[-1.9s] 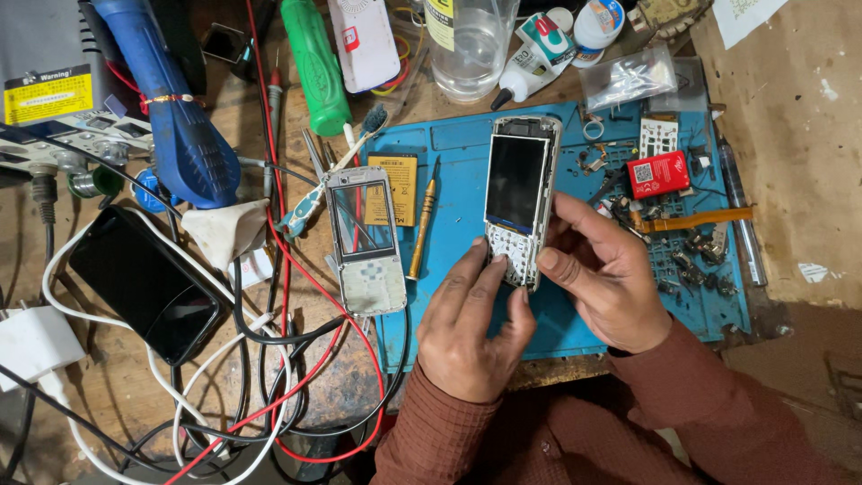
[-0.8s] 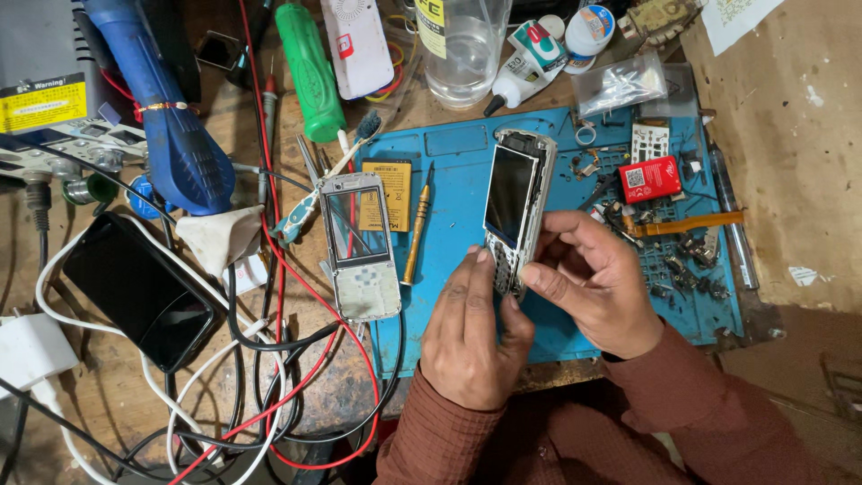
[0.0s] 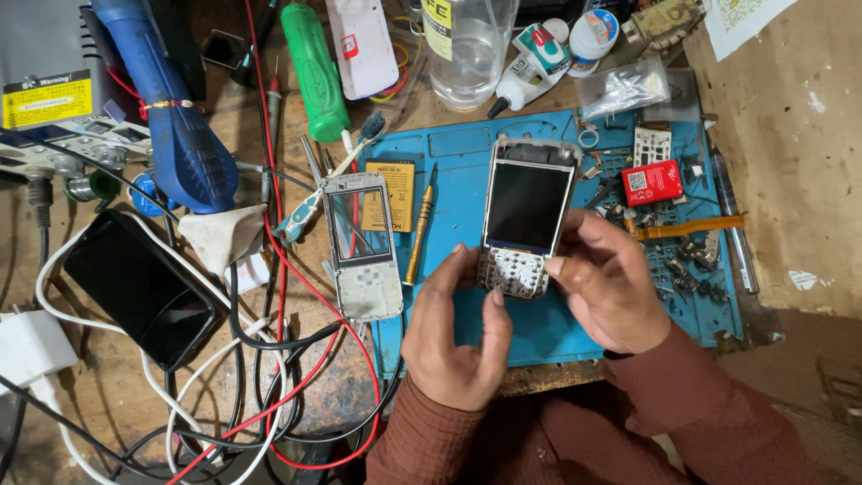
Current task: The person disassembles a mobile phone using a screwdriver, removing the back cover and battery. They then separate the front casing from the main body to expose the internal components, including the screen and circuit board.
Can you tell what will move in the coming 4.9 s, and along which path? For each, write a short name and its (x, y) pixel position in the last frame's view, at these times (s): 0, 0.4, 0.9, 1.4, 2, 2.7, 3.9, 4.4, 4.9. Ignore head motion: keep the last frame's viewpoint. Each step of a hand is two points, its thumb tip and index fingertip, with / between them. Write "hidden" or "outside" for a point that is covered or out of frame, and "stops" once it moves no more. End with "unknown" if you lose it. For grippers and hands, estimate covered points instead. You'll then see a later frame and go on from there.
phone circuit board with screen: (527, 220) (532, 212) (521, 222) (518, 225) (510, 223) (512, 227) (508, 230) (503, 225) (514, 227)
silver phone inner frame: (560, 220) (496, 209) (484, 220) (480, 225) (475, 224) (475, 226) (495, 181) stops
left hand: (491, 294)/(460, 248) (483, 299)/(475, 260) (477, 306)/(476, 249) (474, 309)/(474, 247) (473, 313)/(474, 246) (469, 305)/(463, 243) (524, 260)/(461, 201) (509, 262)/(447, 201) (528, 284)/(476, 213)
right hand: (555, 262)/(539, 228) (565, 247)/(538, 214) (557, 255)/(526, 223) (552, 256)/(523, 226) (549, 252)/(520, 226) (550, 259)/(525, 223) (530, 281)/(527, 214) (522, 277)/(515, 224) (527, 275)/(532, 200)

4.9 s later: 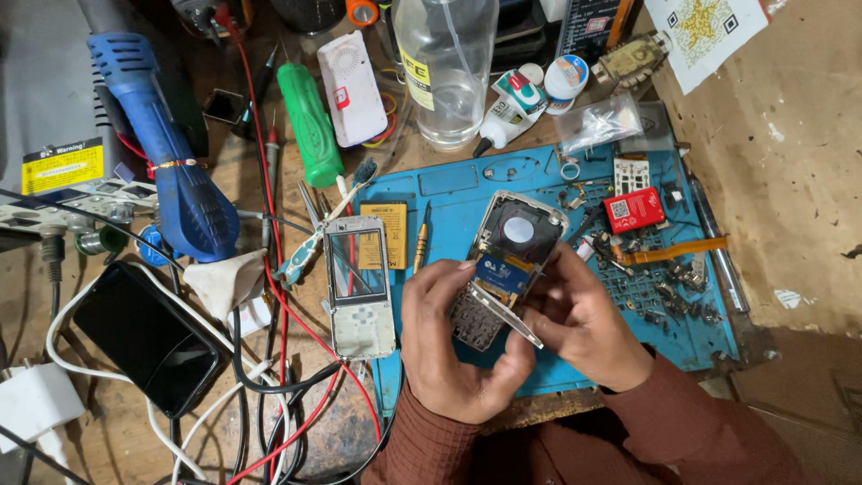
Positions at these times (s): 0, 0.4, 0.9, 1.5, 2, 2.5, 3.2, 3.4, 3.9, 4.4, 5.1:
phone circuit board with screen: (501, 275) (511, 288) (516, 277) (528, 303) (520, 299) (497, 297) (500, 309) (496, 319) (476, 354) (454, 348) (491, 279)
silver phone inner frame: (485, 233) (496, 247) (541, 225) (551, 263) (543, 237) (545, 244) (542, 251) (556, 242) (517, 263) (526, 231) (612, 167)
left hand: (516, 329)/(461, 267) (527, 337)/(474, 277) (520, 321)/(476, 267) (518, 323)/(485, 274) (500, 315)/(484, 269) (483, 309)/(473, 273) (494, 323)/(485, 282) (484, 330)/(478, 294) (463, 371)/(460, 332) (452, 359)/(436, 331) (511, 320)/(497, 281)
right hand: (519, 318)/(518, 246) (534, 305)/(540, 247) (536, 301)/(546, 254) (544, 320)/(562, 264) (538, 315)/(543, 260) (547, 291)/(547, 244) (547, 302)/(548, 252) (572, 281)/(585, 222) (546, 273)/(551, 222) (538, 311)/(533, 286) (606, 243)/(613, 235)

